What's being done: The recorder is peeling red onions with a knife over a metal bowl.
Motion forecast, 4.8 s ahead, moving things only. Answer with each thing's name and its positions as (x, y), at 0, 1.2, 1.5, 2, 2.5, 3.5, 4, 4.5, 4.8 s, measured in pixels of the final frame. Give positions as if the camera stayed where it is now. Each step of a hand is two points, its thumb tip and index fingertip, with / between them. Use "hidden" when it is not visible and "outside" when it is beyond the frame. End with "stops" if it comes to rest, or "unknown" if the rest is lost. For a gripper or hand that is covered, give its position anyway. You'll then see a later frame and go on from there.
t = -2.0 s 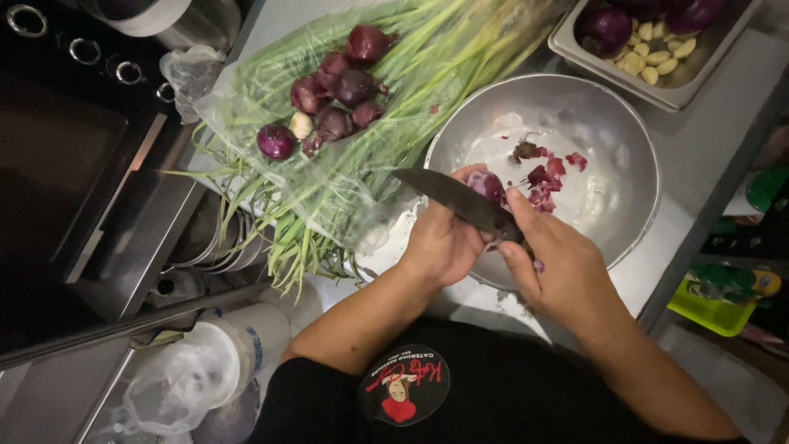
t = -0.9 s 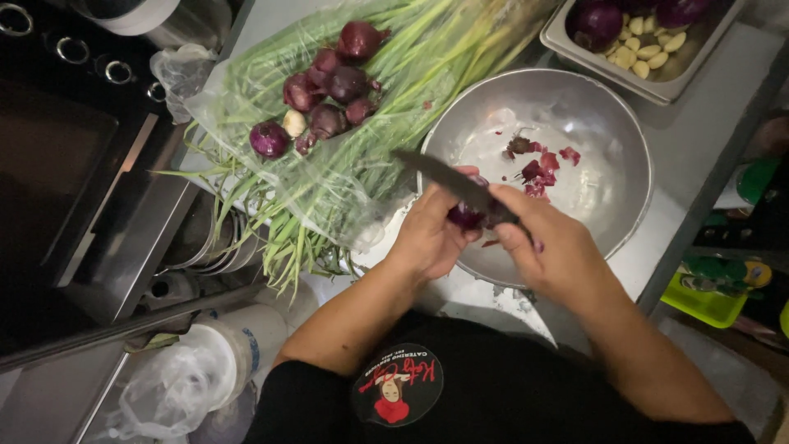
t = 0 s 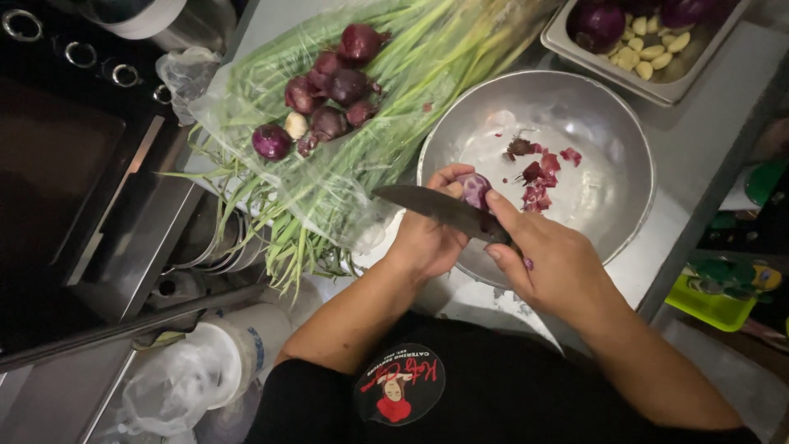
dark-bladed kitchen knife: (451, 211) (466, 198) (449, 198) (495, 149) (447, 203) (506, 163) (465, 194) (514, 153) (509, 152)
left hand: (454, 185)/(467, 169) (445, 177)/(477, 161) (446, 184)/(477, 159) (457, 201)/(481, 172) (449, 195)/(481, 167) (453, 209)/(477, 173) (446, 193)/(476, 160) (447, 191)/(475, 159) (439, 174)/(491, 173)
right hand: (489, 253)/(490, 192) (508, 233)/(517, 175) (493, 243)/(493, 183) (523, 206)/(519, 161) (495, 249)/(491, 191) (528, 208)/(523, 166) (510, 234)/(526, 171) (540, 199)/(534, 157) (549, 205)/(555, 158)

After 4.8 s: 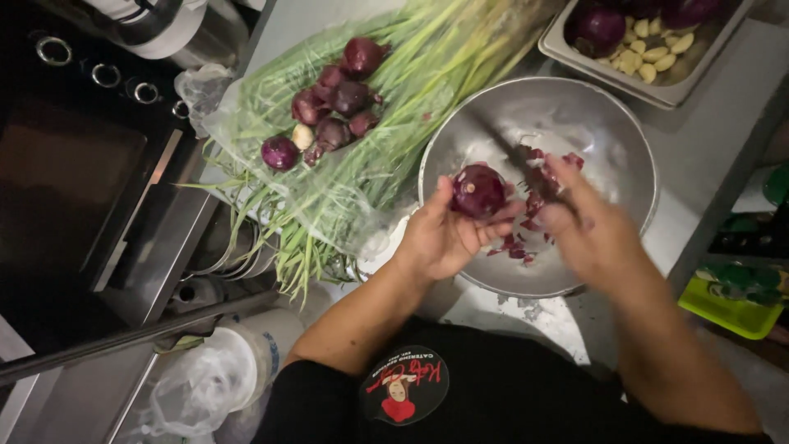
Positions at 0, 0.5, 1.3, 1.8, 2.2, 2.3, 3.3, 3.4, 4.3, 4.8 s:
dark-bladed kitchen knife: (512, 154) (444, 221) (445, 205) (481, 164) (461, 222) (450, 227) (449, 218) (454, 207) (451, 220) (477, 184)
red onion: (478, 191) (473, 193) (476, 198) (475, 210) (476, 206) (479, 205) (480, 203) (481, 209) (478, 204) (479, 218)
left hand: (442, 177)/(494, 174) (439, 174)/(484, 185) (439, 174)/(475, 177) (453, 172)/(486, 187) (447, 169)/(489, 187) (451, 168)/(494, 183) (455, 168)/(489, 189) (460, 175)/(490, 199) (451, 170)/(485, 187) (456, 174)/(489, 196)
right hand: (552, 205)/(558, 159) (493, 261)/(492, 201) (492, 248)/(489, 197) (516, 212)/(512, 171) (519, 248)/(518, 192) (499, 262)/(500, 199) (497, 259)/(493, 207) (497, 248)/(495, 204) (499, 260)/(494, 206) (507, 231)/(504, 191)

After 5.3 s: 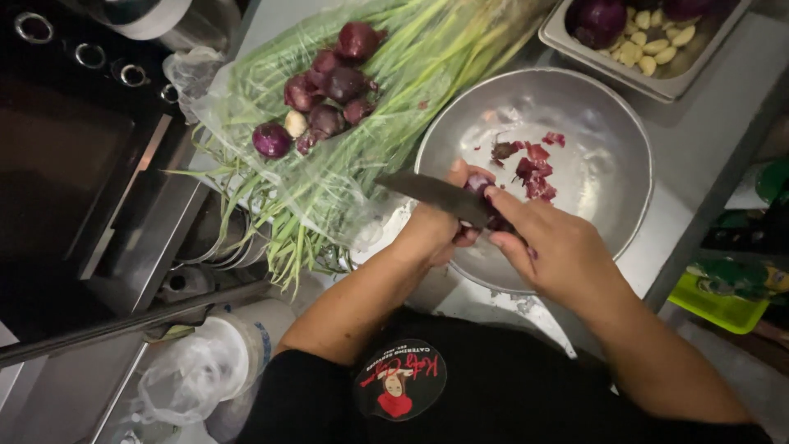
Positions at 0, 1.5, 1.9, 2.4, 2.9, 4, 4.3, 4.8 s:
dark-bladed kitchen knife: (450, 199) (442, 190) (440, 181) (496, 129) (440, 193) (466, 160) (489, 167) (442, 194)
red onion: (480, 195) (465, 172) (463, 172) (463, 184) (469, 181) (470, 192) (471, 190) (473, 186)
left hand: (457, 161)/(490, 184) (429, 152)/(460, 149) (464, 165)/(462, 150) (437, 150)/(470, 158) (439, 148)/(472, 163) (447, 156)/(472, 157) (445, 155)/(478, 158) (452, 158)/(475, 163)
right hand: (493, 244)/(491, 194) (487, 238)/(490, 180) (478, 227)/(480, 178) (528, 174)/(537, 127) (480, 236)/(484, 184) (501, 206)/(501, 161) (530, 203)/(537, 163) (482, 238)/(495, 175)

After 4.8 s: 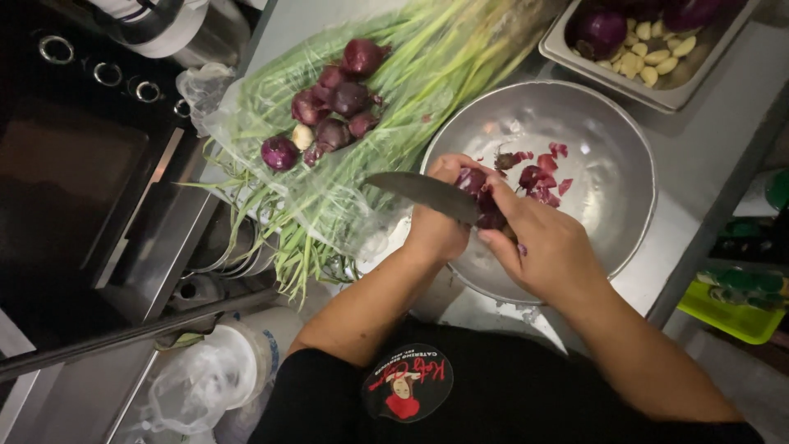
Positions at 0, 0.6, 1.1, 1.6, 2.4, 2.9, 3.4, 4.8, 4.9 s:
dark-bladed kitchen knife: (441, 196) (538, 118) (555, 118) (480, 183) (429, 173) (424, 150) (463, 139) (492, 125) (531, 108)
red onion: (472, 189) (463, 201) (449, 179) (456, 176) (452, 153) (449, 139) (457, 143) (462, 150) (450, 155)
left hand: (451, 162)/(474, 166) (445, 166)/(469, 173) (424, 148)/(453, 152) (436, 149)/(460, 148) (430, 147)/(441, 123) (425, 138)/(432, 119) (443, 132)/(446, 111) (447, 132)/(465, 115) (437, 136)/(459, 121)
right hand: (481, 239)/(492, 177) (554, 180)/(551, 145) (569, 176)/(580, 159) (519, 228)/(542, 187) (457, 221)/(470, 170) (457, 200)/(463, 148) (493, 189)/(491, 151) (517, 176)/(513, 144) (544, 159)/(532, 131)

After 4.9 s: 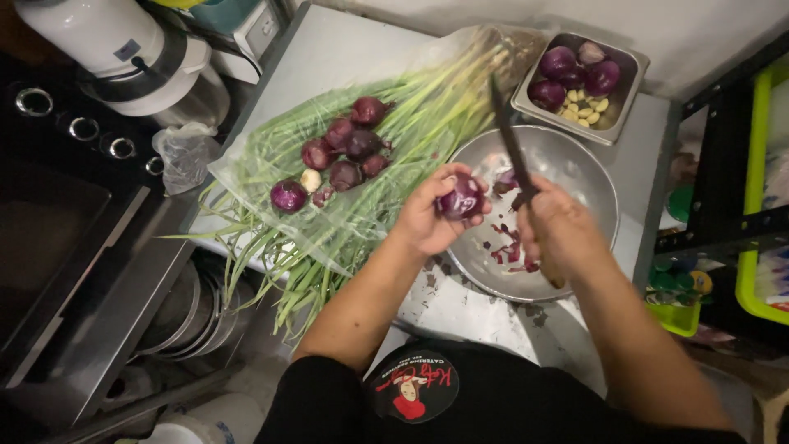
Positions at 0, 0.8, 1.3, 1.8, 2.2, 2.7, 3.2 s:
dark-bladed kitchen knife: (517, 160) (453, 191) (451, 188) (496, 156) (455, 199) (456, 188) (527, 171)
left hand: (448, 182)/(463, 171) (433, 177)/(447, 164) (442, 179)/(446, 166) (452, 188)/(454, 169) (444, 186)/(446, 168) (457, 198)/(457, 178) (453, 189)/(467, 178)
right hand: (536, 196)/(516, 179) (478, 235)/(492, 189) (478, 234)/(488, 185) (511, 207)/(514, 180) (479, 240)/(494, 203) (484, 238)/(497, 192) (542, 206)/(547, 185)

